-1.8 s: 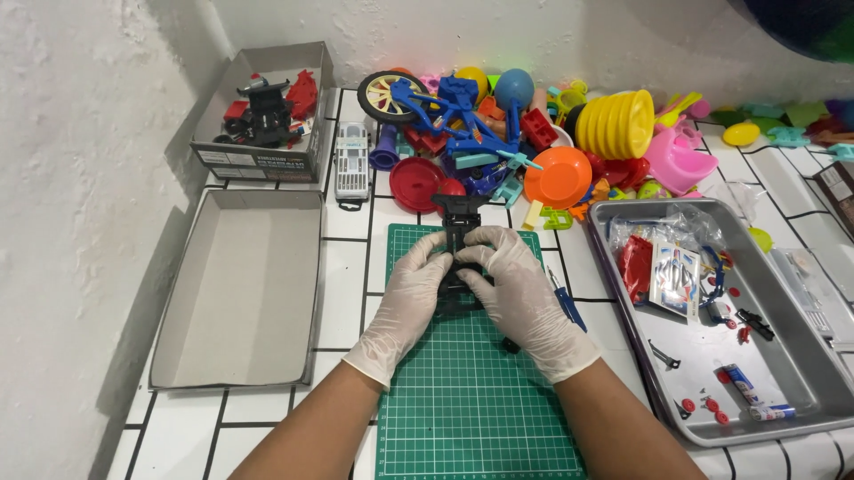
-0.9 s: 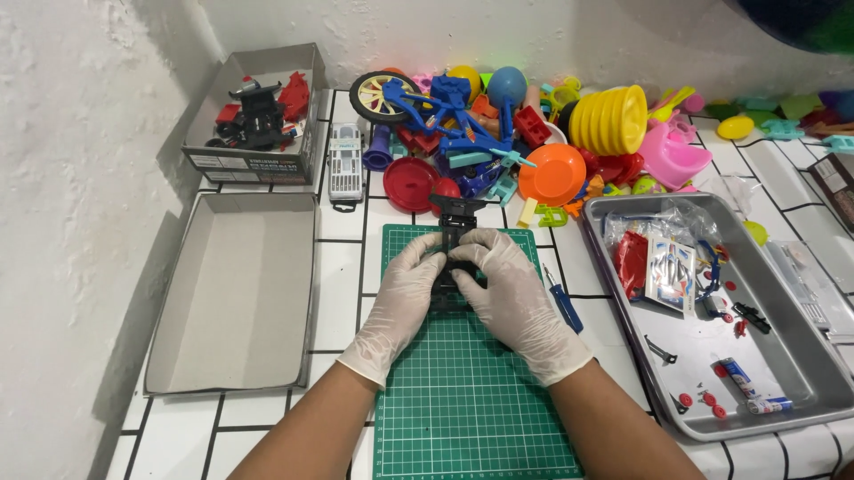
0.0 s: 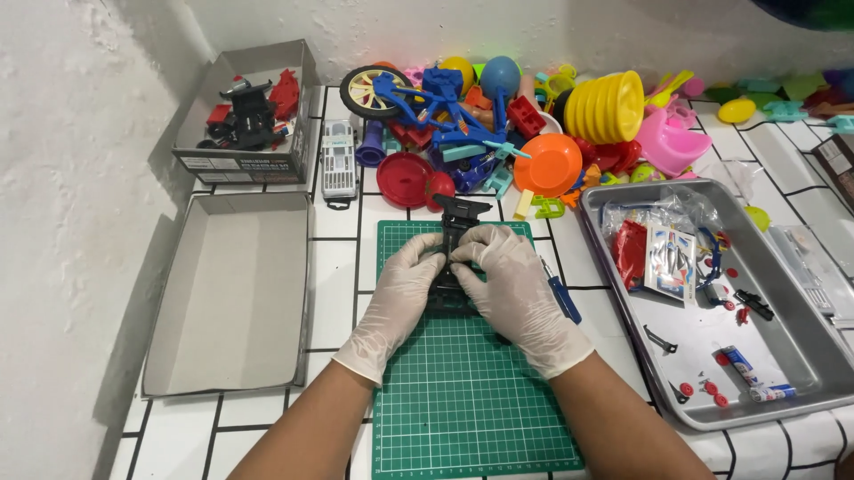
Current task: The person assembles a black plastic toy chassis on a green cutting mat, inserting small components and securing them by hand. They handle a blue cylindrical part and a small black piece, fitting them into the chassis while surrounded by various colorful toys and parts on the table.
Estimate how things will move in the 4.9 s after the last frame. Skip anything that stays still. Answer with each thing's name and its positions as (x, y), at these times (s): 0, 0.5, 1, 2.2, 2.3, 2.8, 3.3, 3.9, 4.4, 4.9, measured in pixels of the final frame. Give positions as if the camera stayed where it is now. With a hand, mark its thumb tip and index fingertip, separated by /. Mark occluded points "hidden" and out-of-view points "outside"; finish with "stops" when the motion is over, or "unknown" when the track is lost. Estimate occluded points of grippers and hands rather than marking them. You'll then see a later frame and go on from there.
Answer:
right hand: (458, 269)/(454, 264) (456, 274)/(454, 264) (453, 276)/(452, 264) (447, 267)/(458, 229) (443, 266)/(455, 231) (439, 269)/(450, 239) (444, 267)/(453, 241) (442, 268)/(450, 243) (447, 266)/(450, 242) (459, 255)/(467, 227)

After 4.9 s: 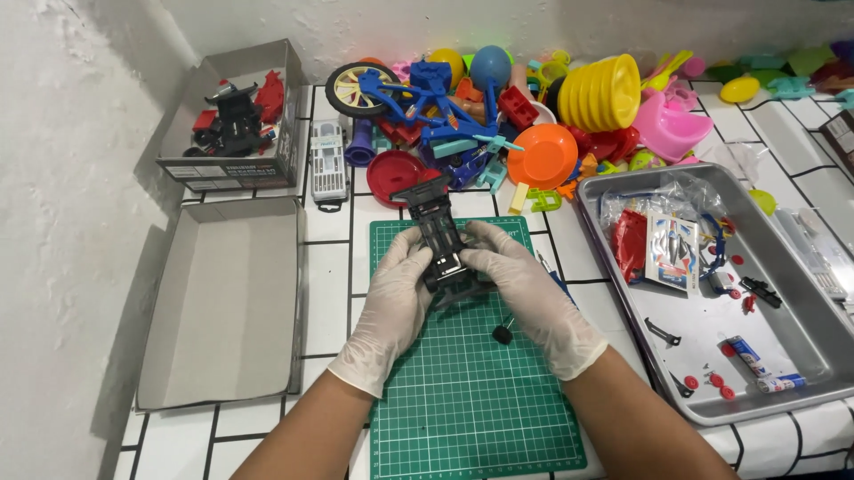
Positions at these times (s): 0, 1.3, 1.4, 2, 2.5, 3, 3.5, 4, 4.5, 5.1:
black toy car chassis: (442, 241) (460, 264) (460, 264) (459, 262) (453, 251) (449, 246) (443, 243) stops
left hand: (433, 248)/(435, 226) (454, 272)/(465, 242) (453, 270)/(464, 242) (453, 268)/(463, 242) (443, 262)/(450, 231) (436, 256)/(440, 223) (434, 254)/(437, 222) (432, 253)/(436, 222) (432, 253)/(433, 223) (424, 253)/(427, 228)
right hand: (449, 253)/(458, 224) (463, 282)/(463, 274) (464, 283)/(462, 276) (462, 283)/(462, 274) (486, 259)/(459, 248) (496, 221)/(486, 232) (522, 215)/(515, 226) (560, 201)/(552, 236) (548, 217)/(554, 238) (727, 295)/(709, 319)

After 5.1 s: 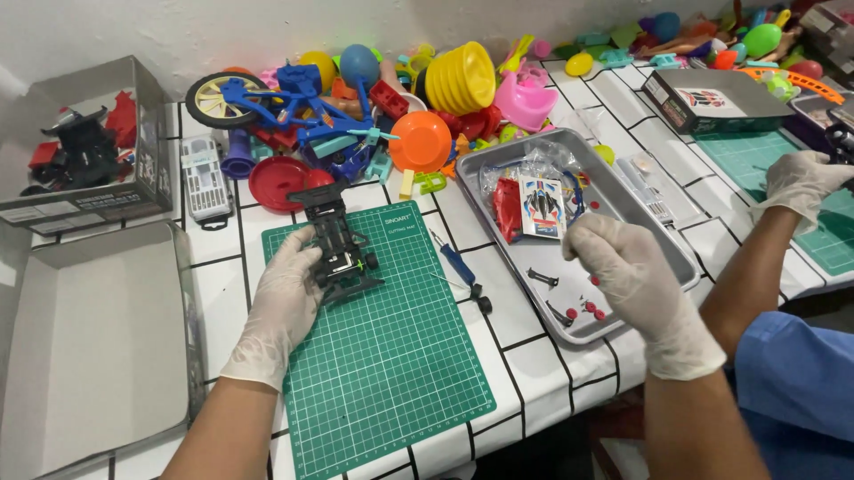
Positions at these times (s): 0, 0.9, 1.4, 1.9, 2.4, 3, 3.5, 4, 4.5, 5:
small cylindrical motor with blue cap: (577, 227) (577, 227) (577, 227) (583, 221) (592, 197) (563, 209) (409, 206) (382, 207) (524, 173) (631, 199)
left hand: (320, 251)/(320, 227) (324, 246)/(326, 228) (327, 245)/(329, 228) (330, 244)/(340, 224) (326, 247)/(337, 224) (326, 247)/(335, 225) (333, 243)/(337, 224) (332, 242)/(339, 222) (328, 246)/(336, 228) (333, 256)/(334, 235)
right hand: (572, 232)/(564, 256) (613, 288)/(615, 279) (628, 258)/(621, 250) (571, 230)/(582, 213) (590, 213)/(586, 193) (578, 191)/(578, 184) (424, 201)/(410, 200) (392, 208)/(374, 201) (533, 184)/(514, 165) (632, 214)/(628, 204)

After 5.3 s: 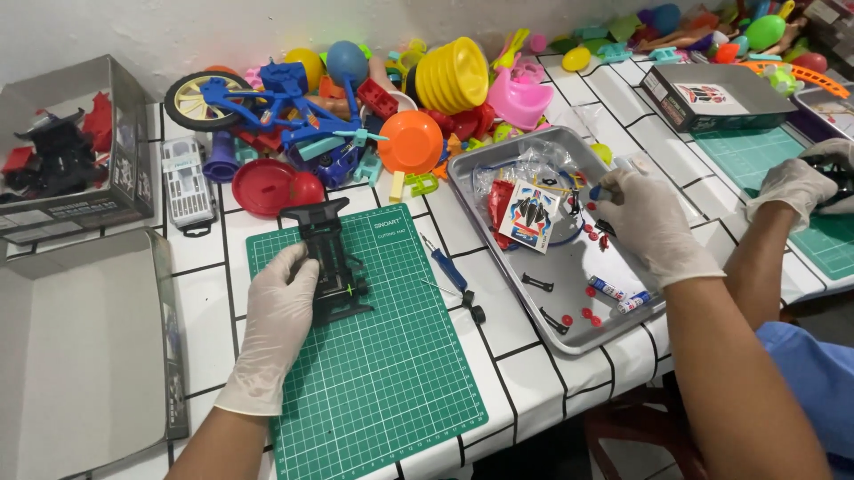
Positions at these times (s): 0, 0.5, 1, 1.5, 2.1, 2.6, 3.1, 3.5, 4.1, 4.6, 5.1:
black toy car chassis: (327, 260) (319, 263) (313, 269) (299, 275) (305, 279) (304, 293) (292, 286) stops
small cylindrical motor with blue cap: (599, 195) (585, 194) (580, 196) (550, 213) (404, 321) (417, 301) (418, 315) (412, 317) (411, 315) (418, 317) (419, 315)
left hand: (325, 257)/(327, 242) (308, 263)/(314, 254) (303, 266)/(305, 258) (283, 271)/(289, 273) (290, 273)/(289, 271) (300, 251)/(307, 244) (395, 324)/(409, 278) (407, 332)/(417, 274) (415, 330)/(416, 306) (417, 331)/(415, 319) (419, 330)/(417, 322)
right hand: (594, 211)/(599, 189) (583, 209)/(582, 187) (580, 210)/(578, 187) (547, 231)/(541, 205) (413, 332)/(402, 319) (415, 320)/(409, 291) (419, 334)/(407, 308) (412, 330)/(396, 307) (417, 324)/(396, 308) (414, 318)/(420, 317) (422, 314)/(427, 315)

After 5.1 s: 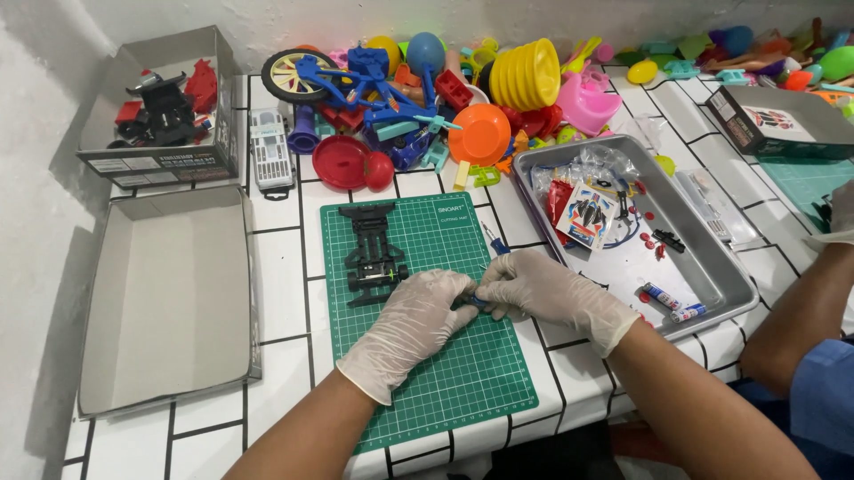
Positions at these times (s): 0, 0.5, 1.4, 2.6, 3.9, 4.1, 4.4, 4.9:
black toy car chassis: (372, 252) (372, 252) (372, 252) (372, 252) (385, 239) stops
small cylindrical motor with blue cap: (475, 299) (472, 299) (471, 300) (397, 216) (410, 218) (404, 224) (390, 245) (384, 256)
left hand: (474, 313)/(473, 306) (477, 313)/(473, 303) (477, 314)/(471, 305) (406, 227)/(388, 205) (384, 226)/(381, 220) (386, 229)/(385, 220) (381, 222)/(382, 216) (376, 223)/(380, 217)
right hand: (478, 298)/(481, 300) (475, 297)/(478, 303) (473, 299)/(475, 302) (403, 216)/(391, 210) (409, 220)/(400, 212) (405, 231)/(403, 214) (401, 253)/(392, 235) (395, 265)/(387, 245)

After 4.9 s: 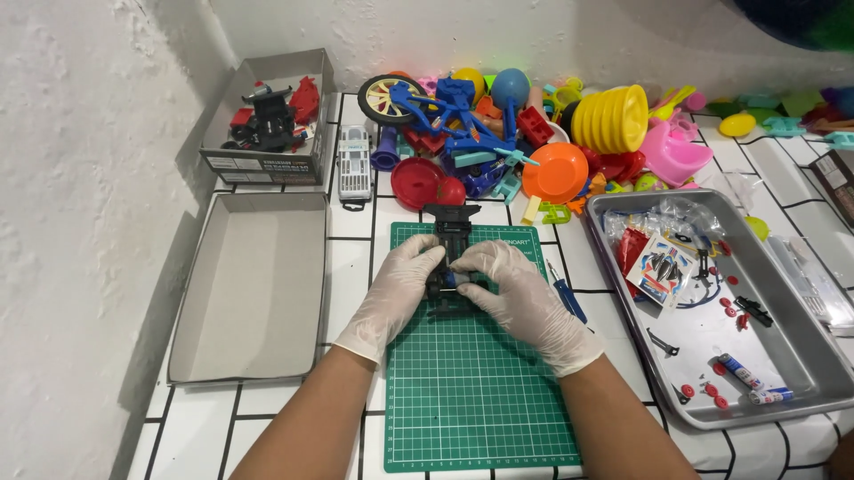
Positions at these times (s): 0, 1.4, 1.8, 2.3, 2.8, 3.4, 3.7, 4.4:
black toy car chassis: (452, 259) (454, 254) (452, 247) (456, 251) (456, 248) (474, 225) (479, 217) (450, 224)
small cylindrical motor with blue cap: (450, 280) (456, 274) (458, 266) (460, 271) (459, 269) (469, 255) (475, 251) (455, 253)
left hand: (446, 247)/(449, 241) (476, 277)/(466, 241) (471, 266)/(459, 232) (476, 276)/(464, 237) (476, 276)/(461, 235) (480, 265)/(469, 215) (476, 265)/(472, 213) (462, 246)/(447, 216)
right hand: (459, 290)/(454, 270) (463, 282)/(455, 265) (473, 258)/(473, 250) (467, 267)/(471, 260) (468, 265)/(471, 258) (461, 263)/(466, 239) (470, 253)/(474, 228) (481, 258)/(479, 243)

